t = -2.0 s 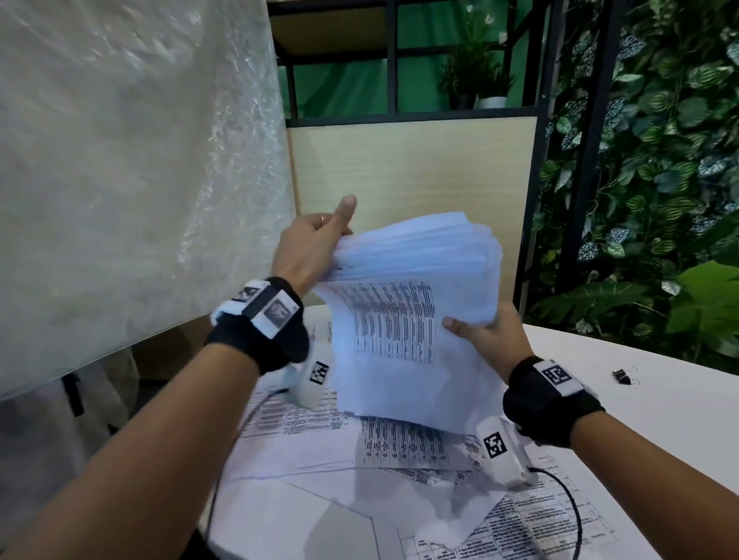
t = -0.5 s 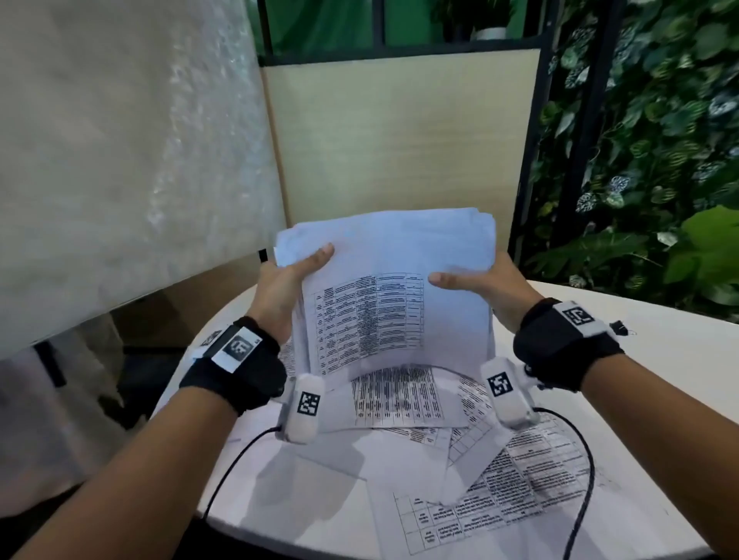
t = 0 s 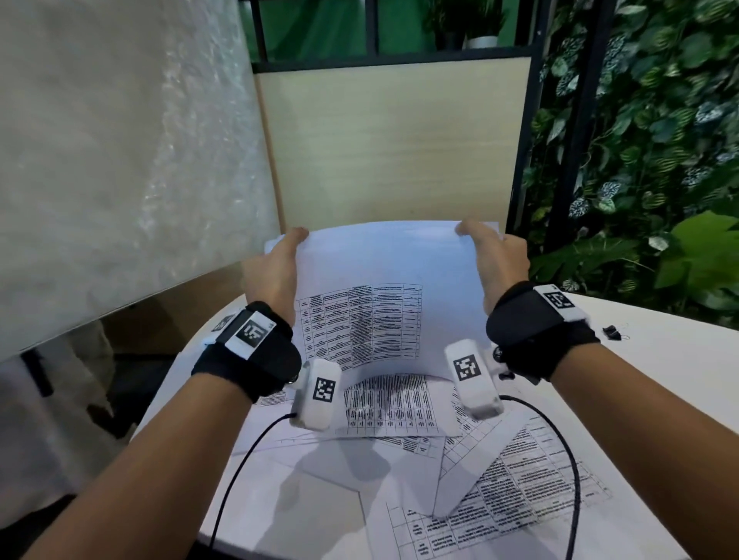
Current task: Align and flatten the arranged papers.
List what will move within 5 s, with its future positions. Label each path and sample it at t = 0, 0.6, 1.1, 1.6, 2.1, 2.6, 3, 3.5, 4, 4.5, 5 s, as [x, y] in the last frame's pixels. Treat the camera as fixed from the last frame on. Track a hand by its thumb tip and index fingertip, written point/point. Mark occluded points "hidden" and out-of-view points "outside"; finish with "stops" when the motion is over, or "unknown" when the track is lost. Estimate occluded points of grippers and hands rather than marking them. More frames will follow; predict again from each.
thick stack of printed papers: [387, 300] [387, 312] [389, 311] [392, 309] [391, 313] [386, 311] [373, 270] [280, 315] [180, 382] [236, 348] [274, 358]
loose printed sheets: hidden hidden hidden hidden hidden hidden hidden hidden [300, 364] [342, 338] [436, 314]
left hand: [307, 227]/[302, 246] [310, 234]/[319, 250] [331, 289]/[324, 274] [337, 296]/[329, 282] [322, 288]/[320, 277] [333, 306]/[330, 282] [324, 236]/[314, 223] [247, 317]/[249, 306] [126, 375]/[144, 363] [191, 337]/[203, 329] [237, 349]/[246, 341]
right hand: [456, 219]/[478, 242] [458, 221]/[464, 241] [448, 270]/[447, 259] [443, 286]/[449, 268] [451, 291]/[451, 267] [442, 275]/[456, 247] [405, 237]/[460, 210] [330, 292]/[348, 292] [264, 361]/[275, 332] [341, 315]/[341, 301] [461, 253]/[468, 251]

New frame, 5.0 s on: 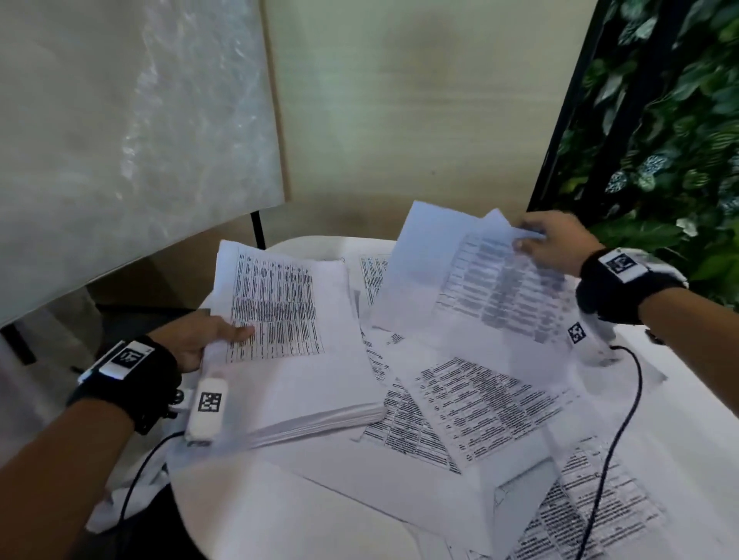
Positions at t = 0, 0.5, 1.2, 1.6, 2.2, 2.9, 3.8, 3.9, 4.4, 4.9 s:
thick stack of printed papers: [291, 346] [312, 412] [313, 403] [327, 368] [372, 380] [307, 355] stops
loose printed sheets: [473, 306] [385, 323] [430, 351] [435, 335] [384, 363] hidden hidden hidden hidden hidden
loose printed sheets: hidden hidden hidden hidden [414, 276] [396, 278] [471, 254] [464, 272] [445, 295] [428, 288]
left hand: [250, 337]/[259, 327] [308, 333]/[314, 323] [292, 344]/[303, 338] [315, 334]/[329, 324] [349, 358]/[338, 346] [254, 338]/[257, 334] [256, 344]/[252, 342] [258, 344]/[253, 338] [257, 344]/[260, 337] [255, 343]/[264, 336]
right hand: [512, 241]/[518, 238] [408, 242]/[393, 235] [529, 340]/[545, 347] [483, 329]/[509, 330] [403, 364]/[421, 320] [423, 297]/[451, 289] [526, 302]/[537, 296] [522, 305]/[532, 295] [488, 311]/[523, 289] [452, 299]/[489, 283]

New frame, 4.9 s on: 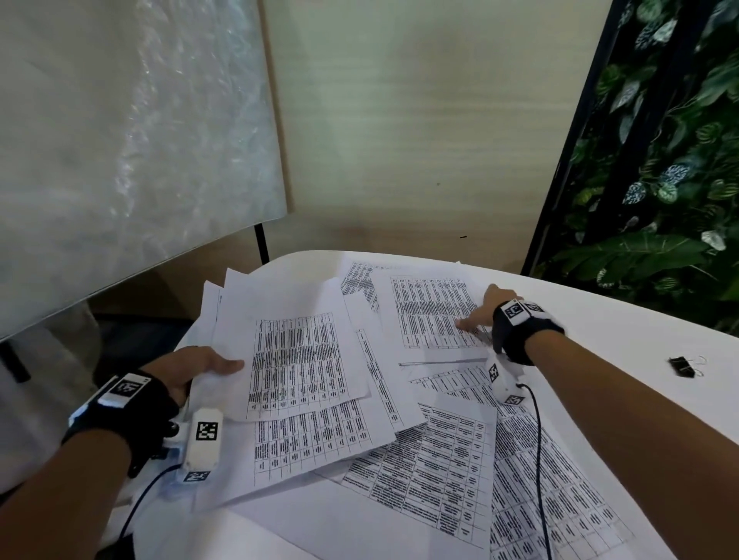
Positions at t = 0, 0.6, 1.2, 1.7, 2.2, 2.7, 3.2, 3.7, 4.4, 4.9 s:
thick stack of printed papers: [298, 381] [294, 380] [297, 383] [292, 407] [284, 395] [313, 380] [302, 388] [299, 385] [299, 387] [274, 393]
loose printed sheets: [427, 309] [440, 229] [469, 150] [284, 261] [367, 344] [331, 362] hidden hidden hidden hidden
loose printed sheets: hidden hidden hidden hidden [354, 277] [354, 277] [388, 281] [502, 441] [516, 396] [369, 326]
left hand: [239, 370]/[250, 361] [239, 369]/[251, 364] [241, 369]/[246, 360] [253, 359]/[255, 353] [249, 342]/[256, 350] [259, 368]/[253, 362] [238, 387]/[249, 377] [237, 386]/[247, 376] [240, 384]/[249, 379] [240, 376]/[249, 369]
right hand: [452, 322]/[493, 305] [478, 241]/[498, 252] [514, 86]/[547, 97] [329, 270]/[342, 271] [409, 359]/[432, 332] [374, 325]/[397, 314] [432, 300]/[439, 300] [587, 428]/[578, 432] [542, 371]/[553, 360] [413, 320]/[427, 309]

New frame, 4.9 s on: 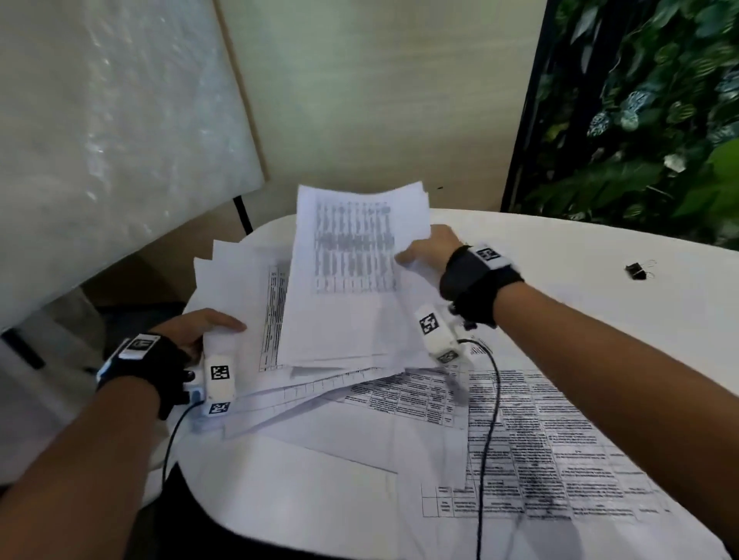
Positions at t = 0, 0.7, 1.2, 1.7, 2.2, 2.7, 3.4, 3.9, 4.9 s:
thick stack of printed papers: [277, 341] [262, 342] [256, 357] [253, 360] [212, 335] [233, 341] [243, 352] [262, 347] [268, 348]
loose printed sheets: hidden [384, 304] [373, 317] [441, 338] [396, 387] [409, 384] [409, 387] [412, 364] [443, 336]
left hand: [245, 328]/[251, 323] [219, 324]/[225, 316] [204, 342]/[215, 333] [203, 339]/[212, 340] [168, 327]/[150, 356] [175, 324]/[188, 330] [191, 340]/[192, 339] [213, 330]/[215, 336] [213, 331]/[216, 330]
right hand: [393, 258]/[406, 249] [374, 311]/[387, 290] [370, 316]/[378, 284] [514, 341]/[524, 338] [400, 359]/[409, 320] [418, 356]/[419, 307] [413, 359]/[412, 306] [436, 345]/[438, 317] [453, 319]/[464, 305]

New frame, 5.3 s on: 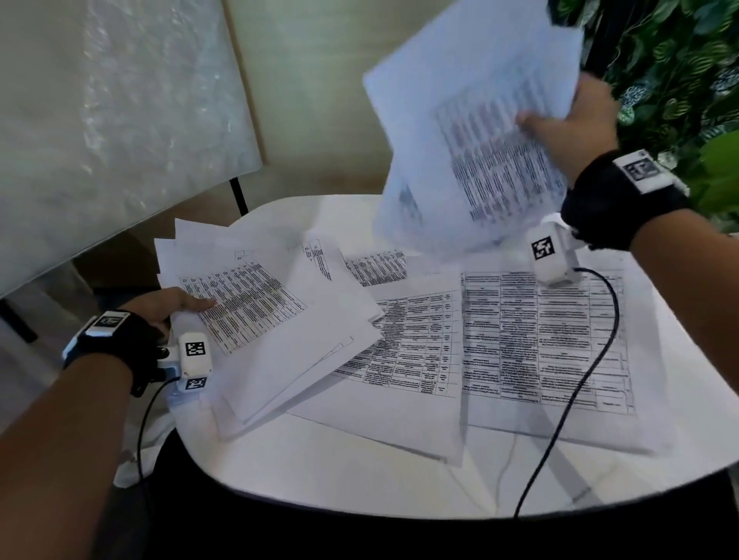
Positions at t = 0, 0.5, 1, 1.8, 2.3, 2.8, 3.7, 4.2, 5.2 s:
thick stack of printed papers: [263, 321] [247, 334] [256, 334] [271, 331] [269, 331] [278, 324] [303, 359] [311, 342] [319, 334]
loose printed sheets: [479, 133] [323, 274] [337, 318] hidden hidden hidden hidden hidden hidden
loose printed sheets: [393, 364] [393, 364] [393, 364] [384, 374] [445, 318] [456, 308] [362, 242] [331, 279] [359, 303]
loose printed sheets: [437, 242] [437, 242] [437, 242] [437, 242] [437, 242] [437, 242] [437, 242] [437, 242] [450, 269]
left hand: [209, 306]/[217, 308] [213, 306]/[216, 312] [211, 309]/[221, 309] [214, 307]/[222, 301] [205, 313]/[211, 305] [218, 305]/[225, 295] [249, 300]/[255, 298] [253, 274]/[253, 276] [255, 305]/[260, 296]
right hand: [515, 114]/[528, 99] [346, 255]/[376, 238] [390, 270]/[392, 268] [392, 334]/[404, 293] [472, 280]/[488, 274] [462, 260]/[462, 249] [432, 202]/[439, 192] [386, 258]/[385, 242] [452, 277]/[491, 250]

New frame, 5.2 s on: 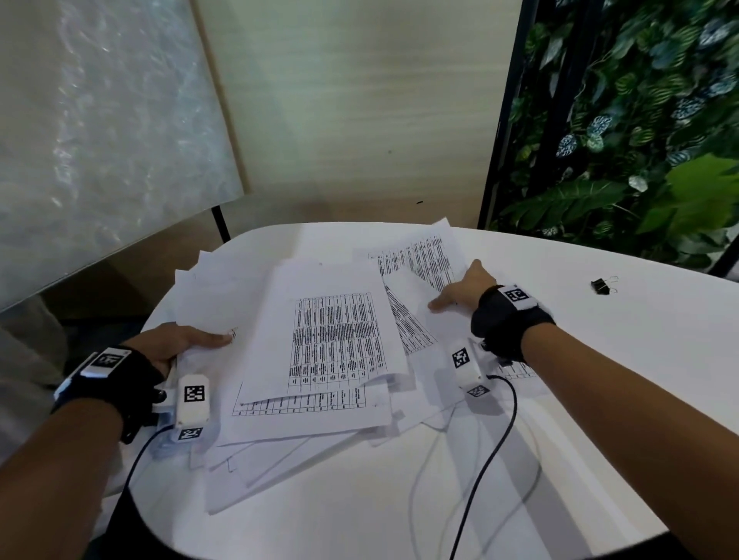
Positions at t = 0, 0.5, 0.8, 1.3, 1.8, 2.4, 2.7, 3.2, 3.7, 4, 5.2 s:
thick stack of printed papers: [294, 369] [288, 374] [284, 379] [272, 386] [286, 367] [288, 370] [287, 369] [299, 377] [317, 414] [362, 410] [379, 267]
loose printed sheets: [425, 300] [426, 173] [344, 199] [310, 336] [297, 347] hidden hidden hidden hidden hidden hidden
loose printed sheets: [520, 369] [520, 369] [520, 369] [520, 369] [520, 369] [462, 342] [451, 338] [461, 190] [413, 386] [390, 478] hidden
left hand: [226, 341]/[232, 331] [230, 342]/[235, 335] [229, 339]/[229, 331] [232, 325]/[231, 322] [225, 318]/[230, 311] [229, 340]/[231, 331] [230, 340]/[235, 335] [235, 351]/[239, 346] [257, 331]/[268, 338] [310, 381]/[309, 362] [325, 302]/[303, 261]
right hand: [430, 306]/[469, 277] [449, 144]/[455, 104] [399, 192]/[425, 184] [369, 304]/[390, 277] [359, 318]/[372, 298] [462, 316]/[498, 281] [459, 316]/[483, 261] [485, 141]/[511, 105] [414, 313]/[448, 286] [408, 343]/[421, 315] [429, 304]/[431, 241]

